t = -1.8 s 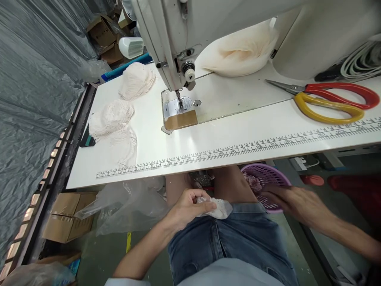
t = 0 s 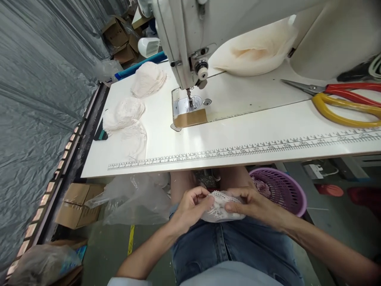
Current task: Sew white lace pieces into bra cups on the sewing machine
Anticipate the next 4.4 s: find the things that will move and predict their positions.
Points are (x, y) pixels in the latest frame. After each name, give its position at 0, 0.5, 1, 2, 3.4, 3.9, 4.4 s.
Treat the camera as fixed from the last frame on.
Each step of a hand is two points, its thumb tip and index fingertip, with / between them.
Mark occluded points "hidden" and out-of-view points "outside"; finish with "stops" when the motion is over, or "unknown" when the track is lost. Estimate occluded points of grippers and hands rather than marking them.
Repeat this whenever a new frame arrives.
left hand: (218, 196)/(214, 203) (210, 192)/(209, 203) (217, 200)/(214, 204) (217, 201)/(216, 205) (212, 198)/(209, 200) (218, 198)/(215, 202) (213, 199)/(209, 199)
right hand: (223, 207)/(223, 211) (220, 202)/(231, 211) (225, 208)/(233, 215) (223, 207)/(232, 213) (229, 215)/(232, 221) (217, 204)/(228, 210) (209, 201)/(223, 206)

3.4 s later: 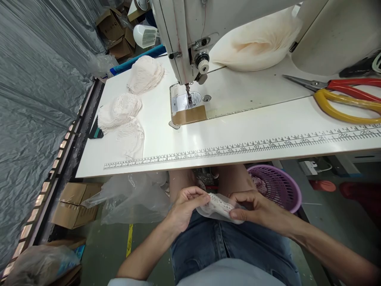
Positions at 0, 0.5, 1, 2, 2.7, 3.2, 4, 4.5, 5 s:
white lace bra cup piece: (218, 207) (217, 206) (215, 203) (179, 139) (190, 131) (184, 112) (179, 96) stops
left hand: (213, 197)/(209, 198) (219, 197)/(215, 201) (213, 198)/(209, 198) (197, 116)/(195, 117) (193, 113)/(192, 117) (185, 113)/(188, 102) (179, 112)/(184, 120) (180, 111)/(183, 121) (181, 95)/(182, 100)
right hand: (229, 214)/(233, 220) (218, 204)/(229, 209) (210, 200)/(224, 205) (211, 111)/(198, 120) (208, 116)/(196, 121) (199, 118)/(192, 110) (201, 114)/(194, 112) (200, 115)/(192, 110) (201, 118)/(193, 112)

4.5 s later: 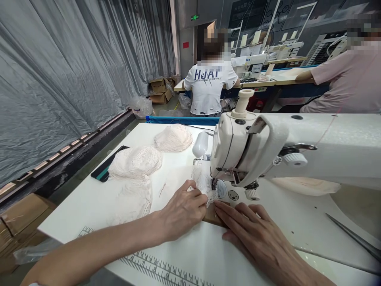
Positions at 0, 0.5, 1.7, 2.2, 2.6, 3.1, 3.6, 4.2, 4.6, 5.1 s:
white lace bra cup piece: (204, 180) (204, 177) hidden hidden hidden outside outside outside outside outside
white lace bra cup piece: (130, 200) (130, 200) (130, 200) (135, 218) outside outside outside outside outside outside
left hand: (201, 201)/(200, 212) (204, 178)/(203, 182) unknown

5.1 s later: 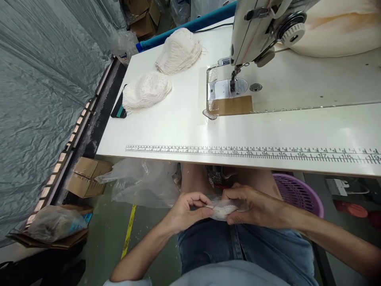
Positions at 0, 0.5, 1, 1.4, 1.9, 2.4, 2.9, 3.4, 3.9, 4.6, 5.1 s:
left hand: (217, 212)/(213, 209) (219, 212)/(216, 210) (216, 212)/(215, 210) (215, 212)/(212, 211) (219, 211)/(214, 210) (220, 214)/(214, 212) (217, 216)/(213, 211) (222, 214)/(220, 210) (220, 210)/(218, 210) (218, 205)/(214, 203) (234, 216)/(229, 211)
right hand: (224, 219)/(232, 216) (224, 217)/(229, 218) (225, 217)/(233, 219) (228, 220)/(233, 221) (226, 214)/(237, 217) (231, 213)/(236, 217) (230, 214)/(236, 218) (232, 219)/(238, 218) (225, 212)/(235, 218) (234, 211)/(241, 216) (237, 215)/(244, 219)

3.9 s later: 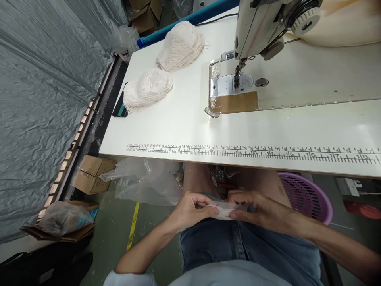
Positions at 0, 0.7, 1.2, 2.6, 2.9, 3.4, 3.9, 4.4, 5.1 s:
white lace bra cup piece: (225, 209) (229, 207) (232, 211) (231, 212) (232, 212) (234, 216) stops
white lace bra cup piece: (221, 211) (222, 209) (224, 211) (219, 213) (221, 212) (224, 216) (228, 220) stops
left hand: (222, 211)/(220, 211) (220, 206)/(216, 204) (237, 218)/(231, 212) (225, 214)/(221, 211) (224, 215)/(220, 212) (230, 217)/(226, 212) (227, 234)/(231, 214) (228, 227)/(230, 214) (229, 225)/(230, 215)
right hand: (227, 212)/(238, 219) (237, 212)/(244, 217) (240, 217)/(247, 220) (246, 224)/(243, 220) (245, 220)/(246, 222) (250, 225)/(247, 227) (255, 227)/(253, 230) stops

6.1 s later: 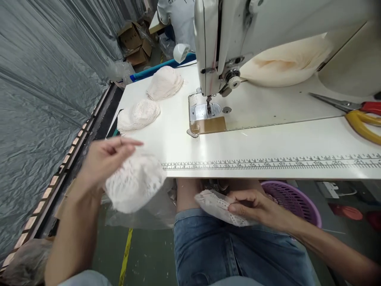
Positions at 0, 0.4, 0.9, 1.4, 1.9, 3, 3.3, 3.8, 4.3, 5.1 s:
white lace bra cup piece: (221, 207) (234, 222) (219, 218) (222, 221) (231, 219) (246, 223) (241, 226) (239, 232) (239, 232) (251, 234)
white lace bra cup piece: (135, 181) (142, 161) stops
left hand: (141, 147)/(143, 147) (221, 225)/(224, 191) (227, 221)/(221, 218) (229, 223)/(218, 225) (236, 219)/(224, 219) (253, 229)/(241, 227) (246, 229)/(235, 233) (241, 228)/(231, 234) (244, 239)/(233, 233) (247, 231)/(237, 226)
right hand: (228, 207)/(233, 216) (236, 219)/(244, 230) (238, 220)/(230, 213) (237, 218)/(241, 227) (301, 216)/(289, 215) (299, 223)/(287, 213) (251, 239)/(251, 234) (247, 236)/(253, 239) (248, 238)/(249, 241) (247, 223)/(235, 210)

